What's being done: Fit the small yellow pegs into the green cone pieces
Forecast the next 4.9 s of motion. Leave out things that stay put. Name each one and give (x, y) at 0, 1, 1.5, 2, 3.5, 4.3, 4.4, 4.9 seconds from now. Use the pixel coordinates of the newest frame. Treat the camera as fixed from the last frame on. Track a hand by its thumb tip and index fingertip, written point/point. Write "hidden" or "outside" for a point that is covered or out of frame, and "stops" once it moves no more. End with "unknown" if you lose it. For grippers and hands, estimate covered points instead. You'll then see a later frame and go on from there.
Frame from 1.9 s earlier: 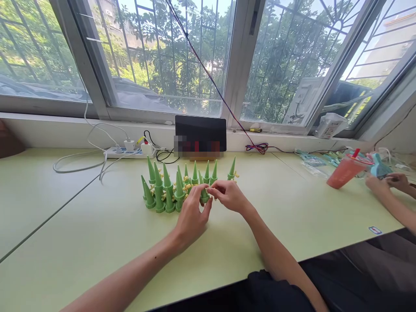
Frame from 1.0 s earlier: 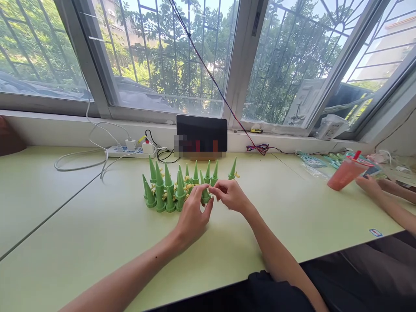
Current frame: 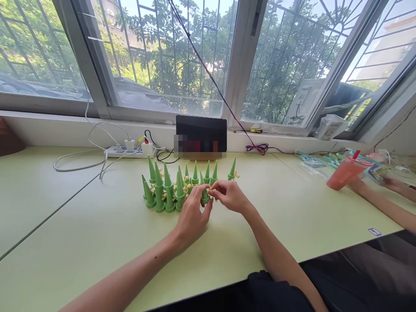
right hand: (209, 192)/(212, 196) (209, 190)/(217, 199) (208, 193)/(214, 197) (209, 190)/(220, 199) (211, 193)/(217, 199) (210, 194)/(214, 200) (211, 194)/(216, 200) (210, 192)/(223, 200)

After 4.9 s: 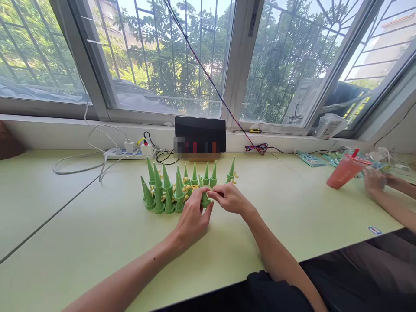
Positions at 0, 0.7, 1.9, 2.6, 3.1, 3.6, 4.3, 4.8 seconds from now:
left hand: (212, 203)/(211, 192) (212, 202)/(211, 192) (211, 202)/(213, 192) (211, 203)/(212, 194) (212, 205)/(213, 189) (214, 210)/(213, 193) (215, 215)/(213, 223) (216, 217)/(214, 225)
right hand: (210, 193)/(222, 200) (209, 192)/(223, 200) (207, 198)/(218, 203) (208, 196)/(220, 203) (211, 184)/(216, 193) (214, 183)/(221, 192) (214, 185)/(216, 192) (213, 189)/(218, 195)

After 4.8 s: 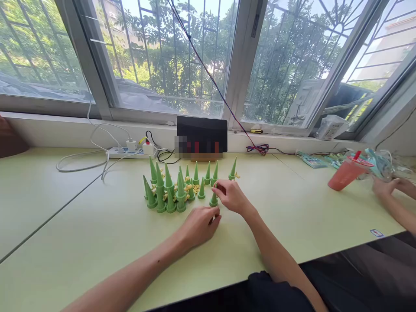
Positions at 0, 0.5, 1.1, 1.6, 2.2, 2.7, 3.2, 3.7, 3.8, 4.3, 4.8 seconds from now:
green cone piece: (214, 199) (212, 178) (193, 177) stops
green cone piece: (202, 191) (202, 191) (202, 191) (202, 191) (202, 191) (202, 191) (202, 191) (202, 191) (198, 193) (210, 186) (212, 192)
right hand: (214, 189)/(219, 195) (221, 177)/(216, 177) (203, 170)/(198, 173) (192, 170)/(195, 178) (214, 174)/(216, 184) (211, 181)/(215, 191) (212, 180)/(216, 191) (204, 185)/(204, 185) (198, 190)/(202, 189) (211, 181)/(214, 185) (213, 180)/(216, 188)

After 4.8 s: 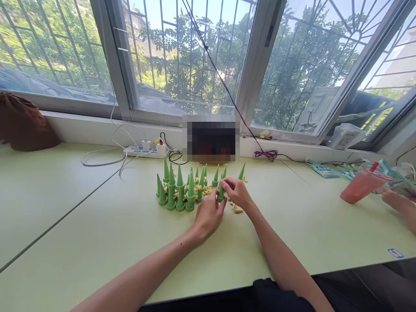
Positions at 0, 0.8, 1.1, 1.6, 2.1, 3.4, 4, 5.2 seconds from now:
green cone piece: (221, 193) (219, 194) (218, 196) (216, 194) (216, 194) (215, 201) (217, 195) (221, 197)
left hand: (225, 199)/(223, 197) (220, 202)/(218, 204) (220, 203)/(217, 195) unknown
right hand: (222, 182)/(224, 190) (224, 185)/(222, 191) (226, 185)/(224, 190) (227, 184)/(226, 189) (226, 184)/(225, 190) (227, 188)/(226, 192) (231, 189)/(228, 190) (225, 197)/(221, 198)

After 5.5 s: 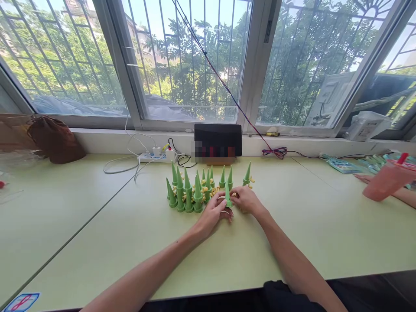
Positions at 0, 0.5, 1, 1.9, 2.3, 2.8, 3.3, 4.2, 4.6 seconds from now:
green cone piece: (228, 198) (227, 197) (228, 197) (225, 193) stops
small yellow peg: hidden hidden hidden (232, 182) (227, 187) (225, 190) stops
left hand: (230, 199)/(230, 196) (228, 198)/(229, 195) (229, 199)/(229, 196) (228, 198)/(227, 195) (229, 197)/(224, 195) (229, 196)/(225, 196) (231, 196)/(229, 198) (232, 199)/(225, 201) (233, 200)/(224, 202)
right hand: (233, 198)/(229, 197) (232, 197)/(229, 198) (230, 196)/(229, 198) (232, 183)/(231, 182) (228, 185)/(229, 188) (227, 188)/(229, 189) (229, 191)/(230, 189) (228, 190)/(229, 191) (227, 190)/(229, 193)

